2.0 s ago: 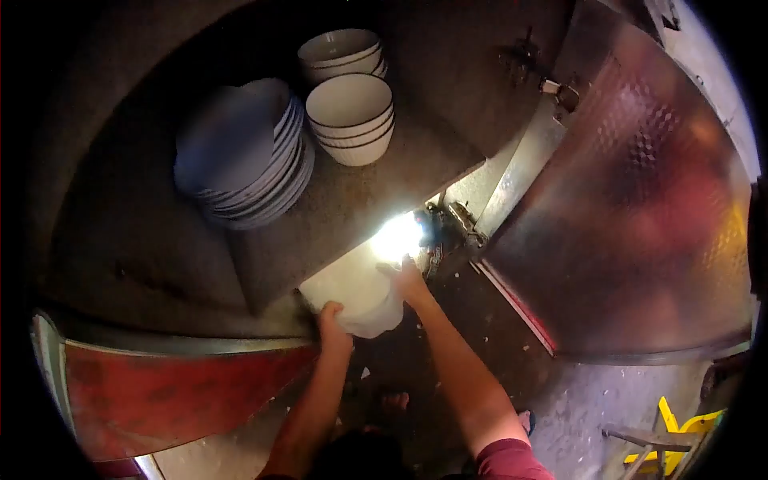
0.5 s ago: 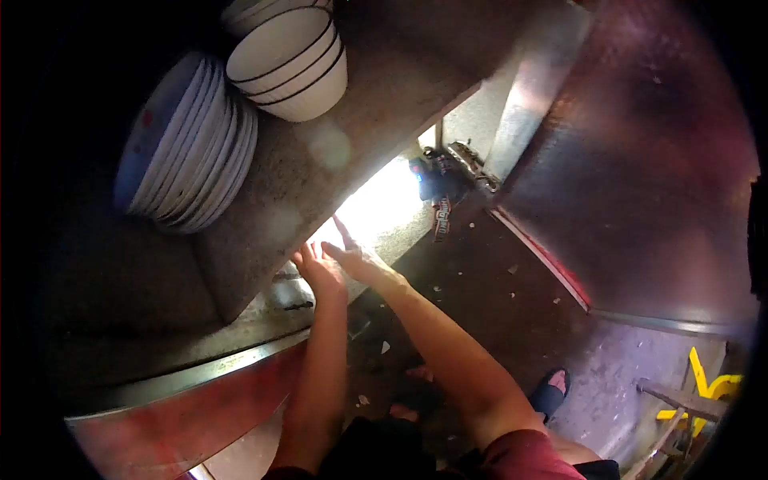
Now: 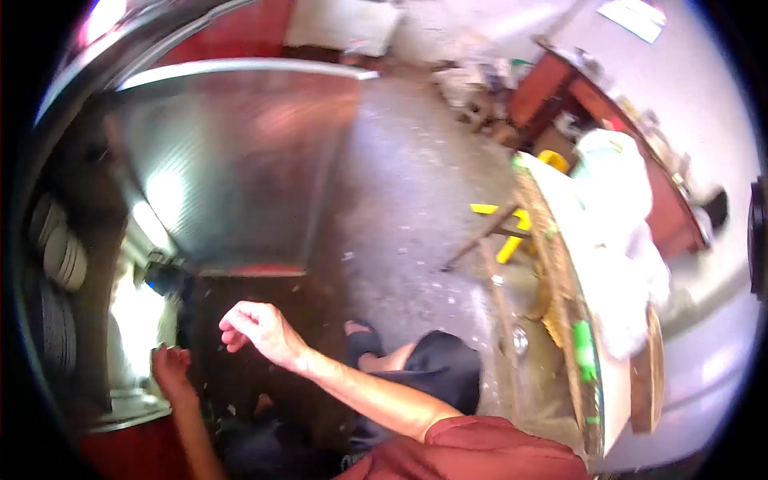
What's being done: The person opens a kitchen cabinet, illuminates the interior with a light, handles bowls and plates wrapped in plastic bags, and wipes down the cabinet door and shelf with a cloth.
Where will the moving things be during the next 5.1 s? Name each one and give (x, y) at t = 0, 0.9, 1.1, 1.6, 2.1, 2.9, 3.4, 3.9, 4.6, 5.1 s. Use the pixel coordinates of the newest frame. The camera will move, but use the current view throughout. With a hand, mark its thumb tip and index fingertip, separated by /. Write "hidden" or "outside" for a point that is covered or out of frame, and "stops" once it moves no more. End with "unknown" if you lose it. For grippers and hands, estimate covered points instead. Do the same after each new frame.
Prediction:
clear plastic bag of white plates and dishes: (624, 310) (612, 303) (615, 307) (535, 265) (203, 335) (126, 357) (124, 350) hidden hidden hidden
black and blue headlamp: (163, 276) (163, 276) (163, 276) (163, 276) (163, 276) (163, 276) (163, 276) (163, 276) (162, 280) (177, 315)
left hand: (162, 347)/(168, 350) (602, 278)/(580, 282) (617, 277)/(595, 276) (521, 279)/(481, 239) (207, 383)/(204, 369) (107, 363)/(106, 351) (114, 359)/(110, 365) (125, 357)/(118, 360) (143, 349)/(133, 353) (183, 354)/(189, 351)
right hand: (232, 317)/(228, 329) (650, 302)/(635, 302) (632, 305)/(618, 299) (570, 269)/(552, 254) (225, 317)/(223, 301) (120, 340)/(117, 309) (127, 341)/(118, 319) (156, 308)/(158, 300) (170, 292)/(174, 282) (193, 315)/(193, 312)

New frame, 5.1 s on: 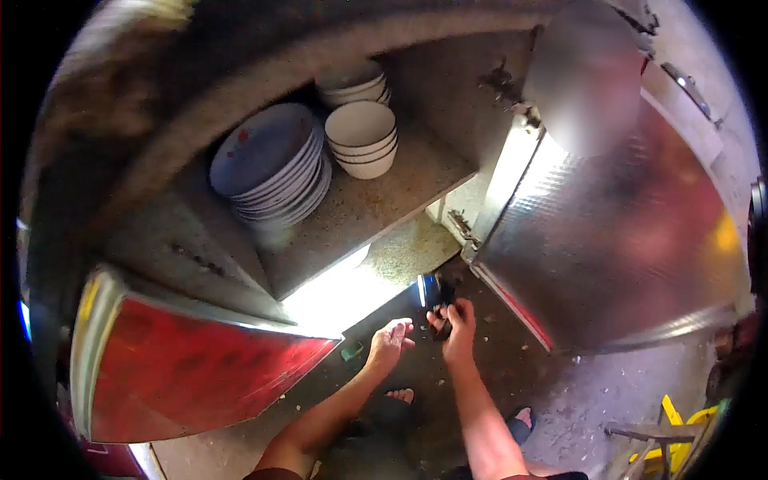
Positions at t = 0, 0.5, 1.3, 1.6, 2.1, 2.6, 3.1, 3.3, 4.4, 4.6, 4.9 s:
black and blue headlamp: (434, 292) (601, 419) (668, 433) (660, 435) hidden hidden hidden hidden hidden hidden hidden
brown cleaning cloth: (102, 72) (102, 72) (102, 72) (102, 72) (102, 72) (102, 72) (102, 72) (102, 72) (339, 34) (545, 247) (548, 347)
left hand: (406, 325)/(411, 322) outside (658, 364)/(686, 340) (633, 414)/(641, 407) (554, 458)/(544, 453) (538, 464)/(529, 463) (518, 461)/(512, 458) (512, 456)/(508, 451) unknown
right hand: (450, 307)/(452, 305) (606, 457)/(611, 443) (664, 457)/(666, 450) (660, 458)/(663, 450) unknown

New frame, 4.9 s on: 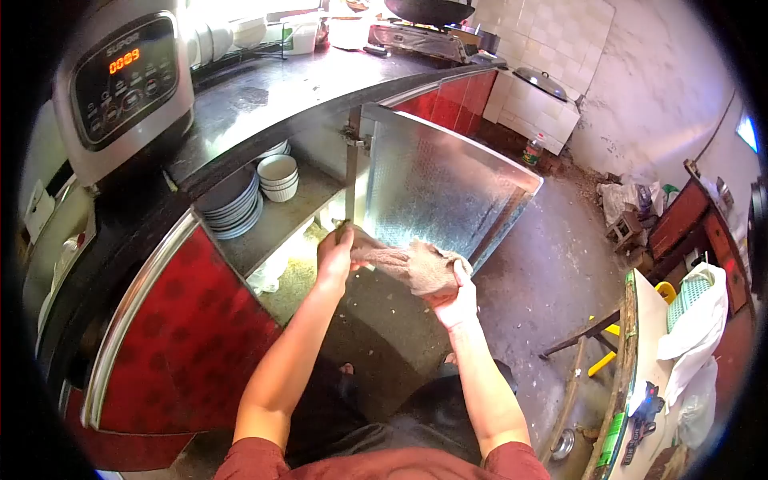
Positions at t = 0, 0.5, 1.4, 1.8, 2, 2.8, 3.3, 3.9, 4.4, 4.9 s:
brown cleaning cloth: (414, 264) (420, 234) (472, 231) (470, 141) (433, 177) (488, 247) (443, 288) (465, 240) (433, 290) (446, 280)
left hand: (359, 231)/(360, 227) (417, 225)/(423, 227) (480, 231)/(478, 227) (403, 117)/(402, 100) (427, 125)/(431, 108) (480, 197)/(486, 192) (461, 247)/(457, 247) (404, 218)/(405, 210) (408, 271)/(389, 246) (416, 239)/(417, 249)
right hand: (458, 261)/(439, 252) (505, 232)/(502, 228) (491, 237)/(478, 230) (457, 146)/(464, 129) (425, 134)/(429, 122) (525, 231)/(524, 231) (468, 294)/(460, 286) (532, 240)/(522, 232) (491, 273)/(496, 267) (500, 279)/(502, 280)

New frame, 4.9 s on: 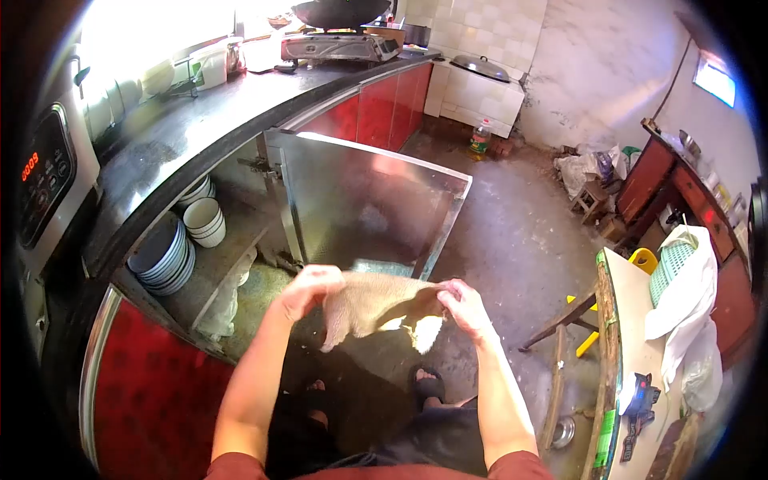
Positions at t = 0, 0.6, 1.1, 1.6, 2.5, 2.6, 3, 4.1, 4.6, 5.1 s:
brown cleaning cloth: (382, 307) (377, 299) (415, 228) (383, 240) (427, 222) (433, 228) (432, 195) (371, 147) (444, 177) (386, 179)
left hand: (332, 273)/(336, 283) (411, 283)/(407, 281) (448, 245)/(448, 226) (384, 235)/(366, 214) (445, 225)/(436, 201) (442, 230)/(444, 205) (446, 208)/(454, 184) (308, 145)/(307, 128) (316, 140)/(311, 131) (319, 138)/(314, 130)
right hand: (443, 295)/(446, 295) (448, 247)/(448, 238) (482, 228)/(453, 222) (467, 231)/(449, 220) (466, 233)/(453, 225) (466, 233)/(453, 225) (472, 229)/(457, 211) (346, 153)/(345, 134) (427, 196)/(428, 182) (383, 205)/(376, 186)

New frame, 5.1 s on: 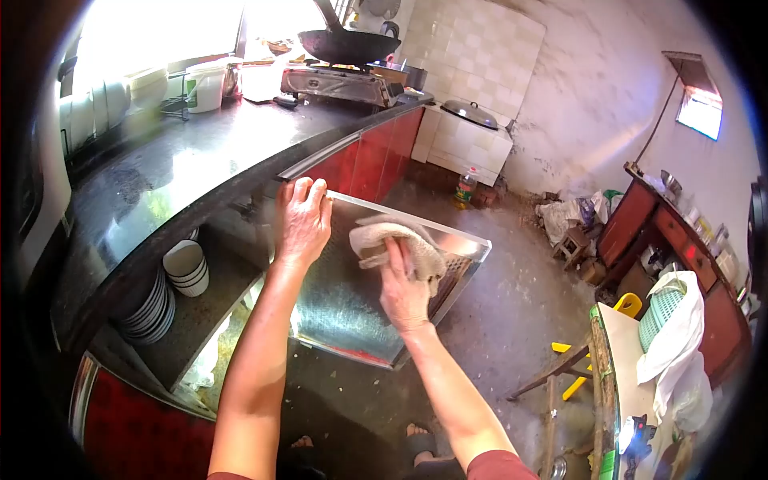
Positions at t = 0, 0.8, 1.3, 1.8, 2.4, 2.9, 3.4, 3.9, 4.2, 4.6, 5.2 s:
brown cleaning cloth: (398, 248) (339, 245) (305, 249) (291, 230) (387, 254) (293, 263) (310, 315) (353, 309) (373, 315) (334, 298) (348, 326)
cabinet door with textured metal lining: (372, 282) (355, 261) (355, 261) (355, 261) (355, 261) (355, 261) (355, 261) (371, 258) (367, 255) (368, 266) (364, 268)
left hand: (329, 198)/(324, 187) (302, 249)/(296, 225) (296, 279)/(296, 260) (279, 257)/(281, 235) (365, 287)/(367, 262) (284, 285)/(286, 276) (313, 319)/(315, 312) (369, 315)/(356, 305) (373, 330)/(374, 322) (353, 296)/(325, 288) (363, 340)/(354, 327)
right hand: (394, 276)/(387, 255) (331, 272)/(335, 257) (294, 276)/(292, 254) (286, 255)/(286, 240) (376, 274)/(384, 261) (290, 286)/(291, 272) (313, 327)/(309, 313) (412, 348)/(424, 333) (409, 350)/(425, 328) (412, 356)/(415, 337) (416, 353)/(423, 331)

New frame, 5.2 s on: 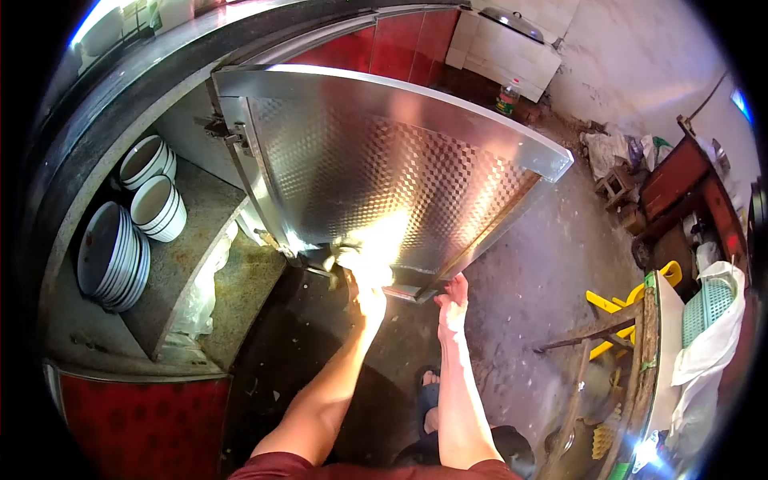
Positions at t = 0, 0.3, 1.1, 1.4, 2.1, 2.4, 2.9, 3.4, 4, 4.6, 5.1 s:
brown cleaning cloth: (358, 260) (418, 280) (443, 303) (432, 287) (425, 288) (391, 281) (419, 305) (392, 298) (355, 283) (288, 251) (327, 267)
cabinet door with textured metal lining: (378, 186) (382, 187) (391, 189) (385, 179) (380, 179) (375, 172) (381, 177) (384, 176) (388, 178) (393, 172) (393, 172)
left hand: (377, 278)/(366, 261) (430, 283)/(420, 272) (389, 295)/(391, 273) (382, 279)/(388, 263) (375, 282)/(383, 260) (361, 279)/(368, 260) (367, 299)/(377, 275) (366, 295)/(377, 276) (338, 288)/(333, 276) (296, 250)/(287, 252) (326, 275)/(319, 270)
right hand: (442, 299)/(453, 270) (441, 296)/(449, 274) (437, 312)/(452, 307) (421, 295)/(440, 289) (414, 287)/(428, 282) (374, 278)/(380, 279) (429, 302)/(430, 296) (396, 298)/(399, 292) (359, 279)/(360, 275) (308, 252)/(305, 250) (342, 274)/(340, 271)

